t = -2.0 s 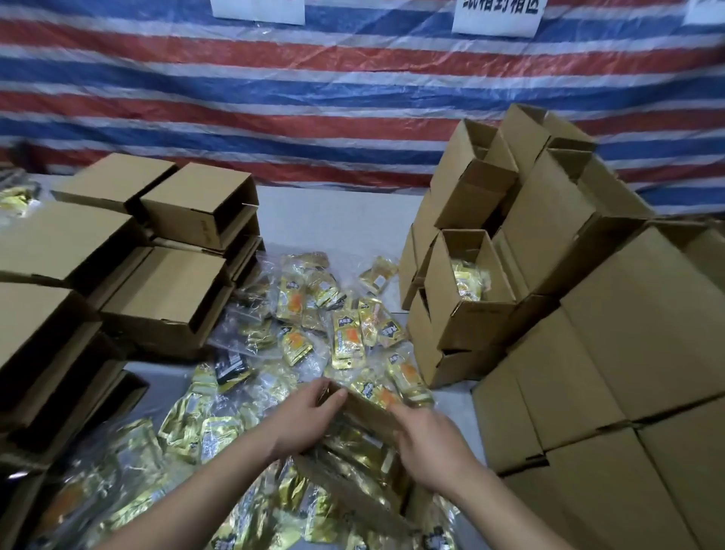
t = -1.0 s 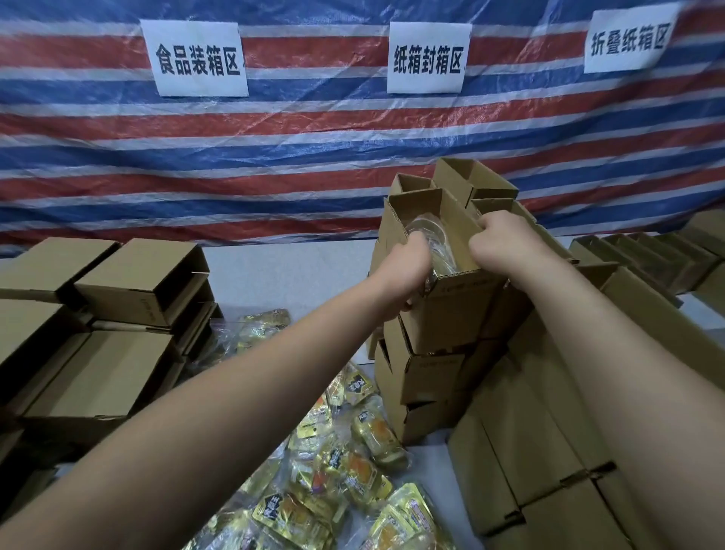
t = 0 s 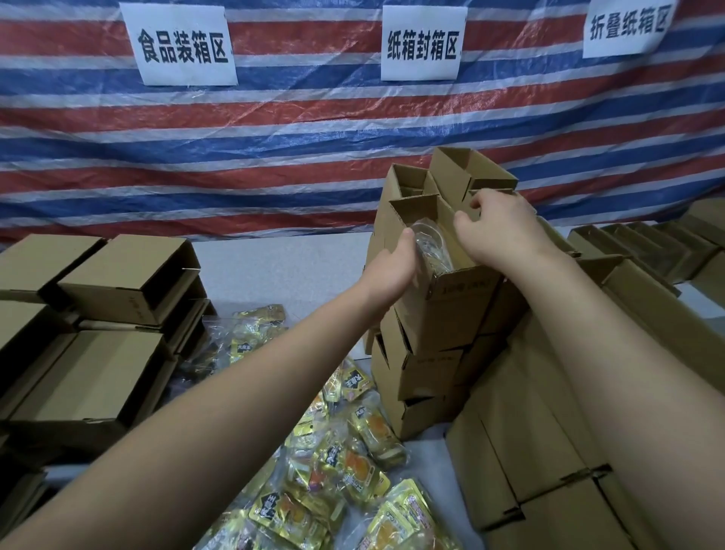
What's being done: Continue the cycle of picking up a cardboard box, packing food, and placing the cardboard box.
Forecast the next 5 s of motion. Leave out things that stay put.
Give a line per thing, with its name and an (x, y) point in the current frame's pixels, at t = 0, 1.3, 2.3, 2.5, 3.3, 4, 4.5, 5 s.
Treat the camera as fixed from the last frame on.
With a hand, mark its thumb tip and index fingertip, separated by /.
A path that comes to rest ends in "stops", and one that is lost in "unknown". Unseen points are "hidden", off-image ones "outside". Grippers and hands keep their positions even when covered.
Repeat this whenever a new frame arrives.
small open cardboard box: (436, 270) (421, 278) stops
clear bag of gold snack packets: hidden hidden hidden hidden (278, 538) (317, 531) (307, 535) (277, 456)
left hand: (408, 226)/(395, 247) outside (95, 473)/(136, 444) (213, 532)/(236, 518) (257, 508)/(256, 520) (286, 545)/(323, 477) (283, 537)/(299, 505) (286, 402)/(304, 413)
right hand: (462, 205)/(471, 200) (203, 460)/(206, 446) (194, 430)/(187, 414) (284, 509)/(287, 514) outside/(297, 547) (330, 514)/(333, 528) (341, 509)/(338, 531) (265, 424)/(288, 389)

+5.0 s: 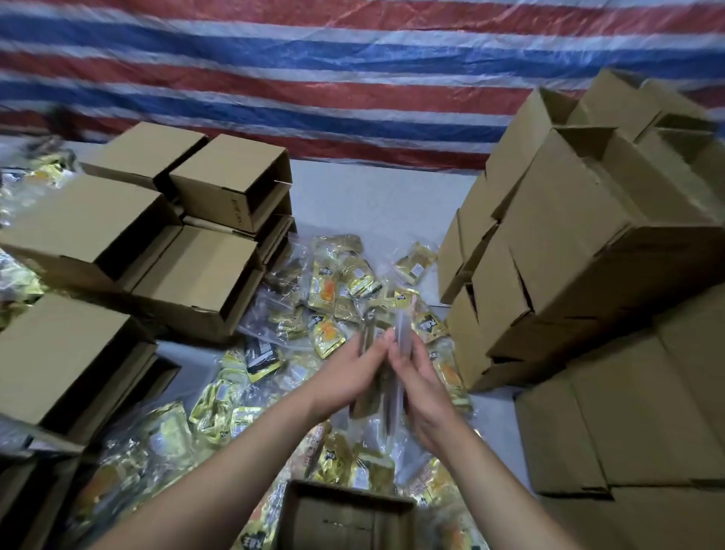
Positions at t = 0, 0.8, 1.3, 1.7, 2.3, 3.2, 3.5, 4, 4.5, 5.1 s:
small open cardboard box: (346, 519) (341, 540) (343, 524) (339, 529) (338, 536) (346, 532) stops
clear bag of gold snack packets: (382, 380) (374, 484) (318, 520) (311, 530) (309, 525) (350, 537) stops
clear bag of gold snack packets: hidden hidden (355, 455) (355, 455) (355, 455) (355, 455) (365, 463) (373, 389) (379, 406) (392, 489)
left hand: (395, 330)/(405, 345) (310, 472)/(312, 466) (308, 459)/(305, 486) (304, 459)/(303, 486) (305, 469)/(313, 471) (357, 480)/(355, 419) (356, 459)/(356, 443) (389, 345)/(380, 338) (363, 285)/(346, 326) (285, 444)/(287, 434)
right hand: (381, 348)/(389, 318) (349, 479)/(334, 443) outside/(304, 490) (314, 537)/outside (313, 519)/(324, 526) (441, 439)/(424, 444) (442, 439)/(426, 445) (354, 397)/(377, 321) (375, 394)/(352, 372) (399, 497)/(369, 427)

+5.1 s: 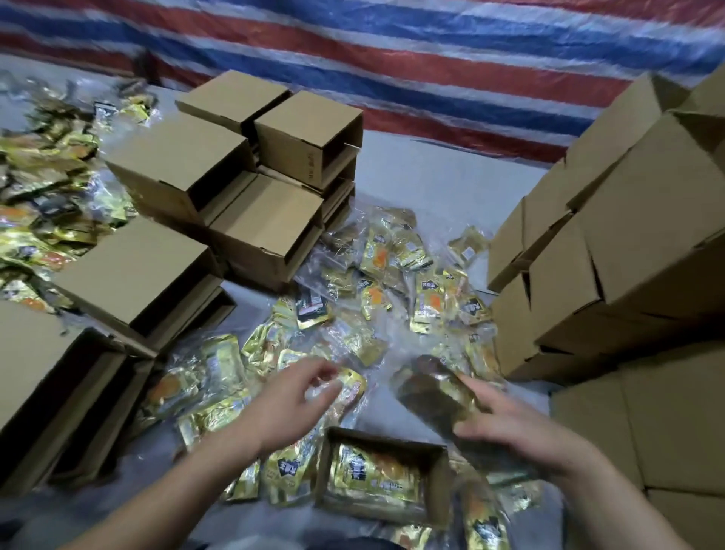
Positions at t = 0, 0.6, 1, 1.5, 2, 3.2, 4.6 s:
small open cardboard box: (383, 476) (377, 469) (378, 469) (382, 466) (384, 467) (562, 428) (558, 448)
clear bag of gold snack packets: (459, 420) (352, 467) (346, 470) (354, 472) (374, 467) (559, 432) (555, 440)
clear bag of gold snack packets: (484, 447) (484, 447) (484, 447) (484, 447) (484, 447) (469, 441) (459, 425)
left hand: (341, 382)/(341, 375) (336, 420)/(338, 433) (337, 419)/(337, 434) (338, 418)/(347, 424) (343, 416)/(348, 424) (476, 542)/(514, 485) (380, 520)/(387, 509)
right hand: (454, 436)/(426, 377) (369, 487)/(350, 453) (349, 469)/(362, 488) (355, 451)/(348, 459) (409, 436)/(405, 417) (616, 452)/(615, 431) (587, 481)/(611, 445)

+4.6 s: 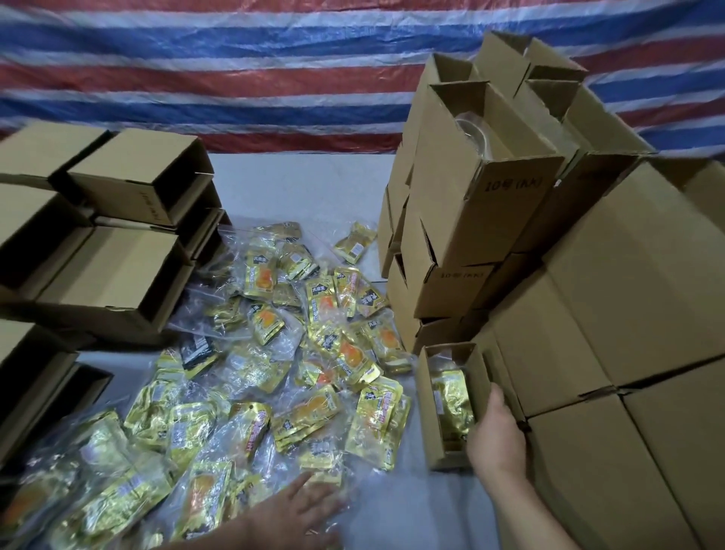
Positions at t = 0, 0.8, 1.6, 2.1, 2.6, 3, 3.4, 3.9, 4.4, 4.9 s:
small open cardboard box: (455, 406) (443, 389) stops
small open cardboard box: outside outside outside outside outside (32, 445) (253, 488) (269, 520) (301, 537) (326, 517)
clear bag of gold snack packets: (451, 399) (435, 389) stops
clear bag of gold snack packets: (306, 417) (306, 417) (306, 417) (306, 417) (306, 417) (306, 417) (306, 417) (306, 417) (306, 417) (323, 414)
left hand: (306, 545)/(318, 530) (237, 471)/(235, 428) (165, 503)/(148, 468) outside outside (92, 338)/(97, 321) (240, 431)/(236, 431) (269, 467)/(260, 470) (294, 435)/(291, 454) (307, 438)/(305, 391)
right hand: (483, 427)/(497, 386) (378, 412)/(373, 398) (225, 454)/(231, 433) (117, 399)/(124, 377) outside (142, 326)/(133, 321) (325, 424)/(323, 421) (325, 469)/(321, 460) (353, 491)/(351, 481) (365, 483)/(373, 472)

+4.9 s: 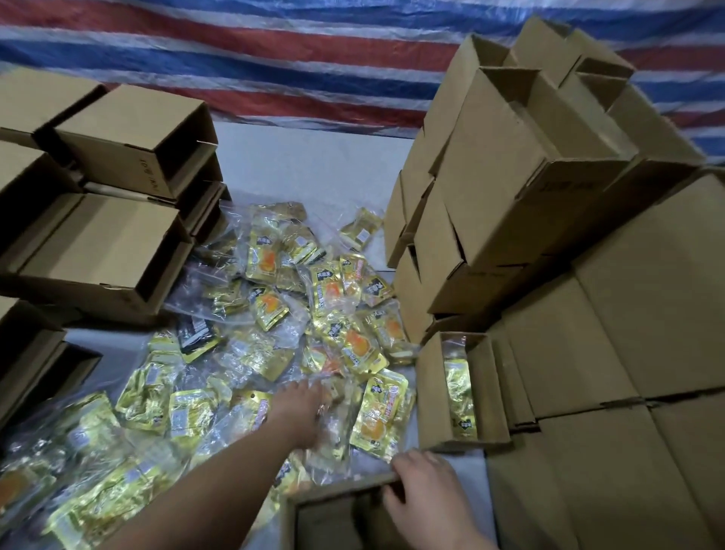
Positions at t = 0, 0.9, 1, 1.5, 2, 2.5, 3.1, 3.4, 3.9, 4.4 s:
small open cardboard box: (349, 519) (353, 525) (353, 525) outside (352, 492) (329, 490) (335, 496) (336, 505) (343, 481) (343, 481)
clear bag of gold snack packets: (331, 406) (353, 351) (353, 359) (384, 420) (317, 509) (290, 500) (291, 498) (311, 514) stops
clear bag of gold snack packets: (351, 342) (351, 342) (351, 342) (351, 342) (351, 342) (351, 342) (351, 342) (351, 342) (351, 342) (361, 357)
left hand: (314, 429)/(313, 381) (372, 355)/(360, 331) (379, 372)/(354, 312) (336, 506)/(331, 459) (314, 452)/(323, 455) (300, 443)/(306, 447) (305, 448)/(311, 449) (310, 449)/(310, 451) (338, 392)/(339, 374) (349, 370)/(376, 330)
right hand: (383, 483)/(389, 471) (341, 320)/(316, 328) (347, 341)/(330, 350) (366, 431)/(362, 399) (337, 479)/(324, 462) (309, 508)/(309, 527) (306, 490)/(311, 491) (320, 465)/(319, 488) (360, 408)/(353, 402) (384, 402)/(374, 399)

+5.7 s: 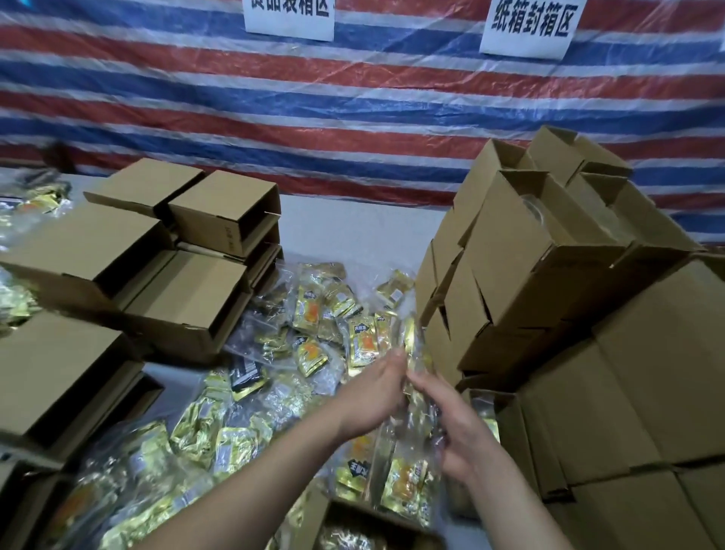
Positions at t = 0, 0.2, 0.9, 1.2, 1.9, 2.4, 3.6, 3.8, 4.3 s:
small open cardboard box: (368, 528) (368, 528) outside (369, 546) outside outside (518, 428) (524, 431) (525, 430)
clear bag of gold snack packets: (408, 403) (444, 415) (339, 549) outside outside outside (538, 444) (543, 442) (547, 439)
left hand: (399, 340)/(404, 344) (383, 421)/(383, 406) (337, 482)/(338, 495) (340, 482)/(340, 497) (339, 495)/(338, 508) (341, 496)/(342, 512) (524, 395)/(486, 387) (525, 393)/(496, 389) (534, 386)/(493, 382)
right hand: (402, 374)/(393, 363) (426, 414)/(414, 393) outside/(335, 525) (348, 545)/(334, 526) outside (384, 530)/(380, 493) (583, 439)/(573, 434) (586, 443)/(574, 429) (577, 420)/(582, 420)

